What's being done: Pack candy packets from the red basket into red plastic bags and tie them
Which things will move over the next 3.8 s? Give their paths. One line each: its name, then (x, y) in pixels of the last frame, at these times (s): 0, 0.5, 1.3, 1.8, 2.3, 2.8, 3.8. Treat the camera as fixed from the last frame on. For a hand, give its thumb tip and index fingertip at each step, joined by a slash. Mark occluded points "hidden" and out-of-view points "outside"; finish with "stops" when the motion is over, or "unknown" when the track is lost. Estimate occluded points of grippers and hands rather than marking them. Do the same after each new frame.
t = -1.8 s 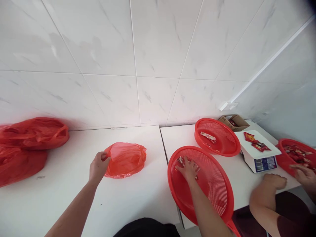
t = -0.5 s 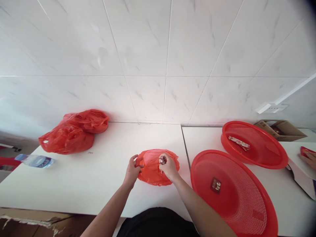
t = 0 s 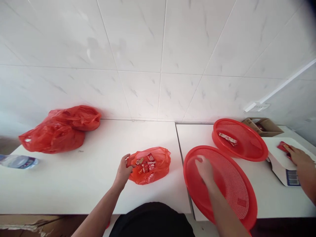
red plastic bag: (149, 166) (149, 167) (148, 169) (140, 161) (147, 188) (148, 187) (150, 184)
small dark red candy packet: (203, 169) (199, 162) hidden hidden hidden hidden hidden
left hand: (132, 168)/(130, 155) (133, 167)/(131, 158) (129, 169)/(131, 155) (109, 156)/(112, 148) (139, 169)/(144, 159) (142, 172)/(144, 175) (136, 188)/(137, 191)

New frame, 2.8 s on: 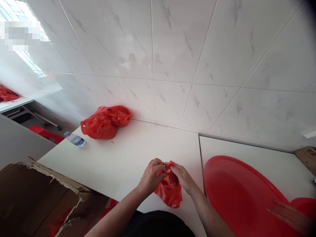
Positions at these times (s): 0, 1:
left hand: (164, 173)/(166, 176) (155, 187)/(157, 190)
right hand: (171, 166)/(168, 174) (179, 170)/(175, 166)

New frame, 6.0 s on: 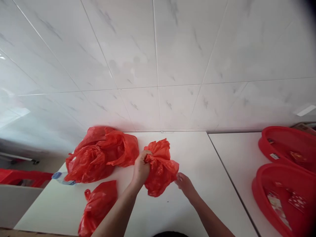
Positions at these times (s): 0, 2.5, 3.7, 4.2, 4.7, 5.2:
red plastic bag: hidden hidden (207, 184) (219, 190) (213, 190) (207, 195)
bunch of empty red plastic bags: (159, 167) (201, 147) stops
long white and red candy packet: (278, 208) (252, 215) (245, 204) (256, 207) (238, 194) (233, 185)
right hand: (174, 178)/(173, 178) (235, 206)/(238, 209) (233, 185)/(229, 186) (236, 185)/(233, 185) (218, 191)/(217, 172) (227, 186)/(224, 186)

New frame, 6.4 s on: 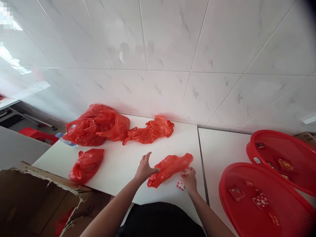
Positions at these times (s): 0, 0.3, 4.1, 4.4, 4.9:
red plastic bag: (169, 169) (176, 173) (162, 162) stops
long white and red candy packet: (184, 179) (189, 191) hidden hidden hidden
small red and gold candy packet: (275, 220) (275, 220) hidden (254, 180) (168, 157)
left hand: (158, 170)/(151, 153) (166, 186)/(168, 169) (151, 168)/(152, 168) (150, 167)/(151, 167) (148, 165)/(150, 166)
right hand: (183, 174)/(190, 167) (185, 186)/(189, 183) unknown

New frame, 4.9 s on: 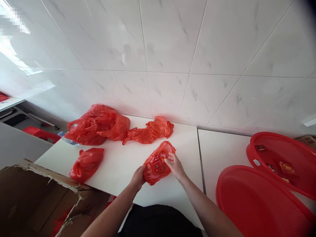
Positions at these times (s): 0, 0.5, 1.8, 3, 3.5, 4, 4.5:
red plastic bag: (159, 163) (158, 163) (156, 139) (158, 144) (159, 146) (160, 151) (149, 157)
right hand: (167, 158)/(169, 154) (170, 151)/(173, 145) (151, 128)/(154, 131) (156, 135)/(155, 139) (162, 138)/(159, 136) (171, 148)/(171, 144) (172, 151)/(174, 149)

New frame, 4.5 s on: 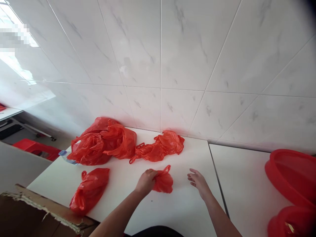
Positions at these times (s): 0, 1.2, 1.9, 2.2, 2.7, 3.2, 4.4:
red plastic bag: (163, 180) (114, 179) stops
red plastic bag: (149, 152) (161, 167) (178, 178) (185, 180) (176, 185) (180, 196) (183, 198)
left hand: (151, 180)/(158, 177) (167, 185)/(172, 182) (160, 171)/(161, 156) (166, 169)/(164, 159) (149, 174)/(155, 169) (168, 191)/(169, 189) (170, 190)/(172, 186)
right hand: (189, 173)/(189, 170) (170, 174)/(171, 172) (185, 176)/(185, 178) (189, 179)/(189, 179) (200, 187)/(199, 187) (191, 185)/(190, 180) unknown

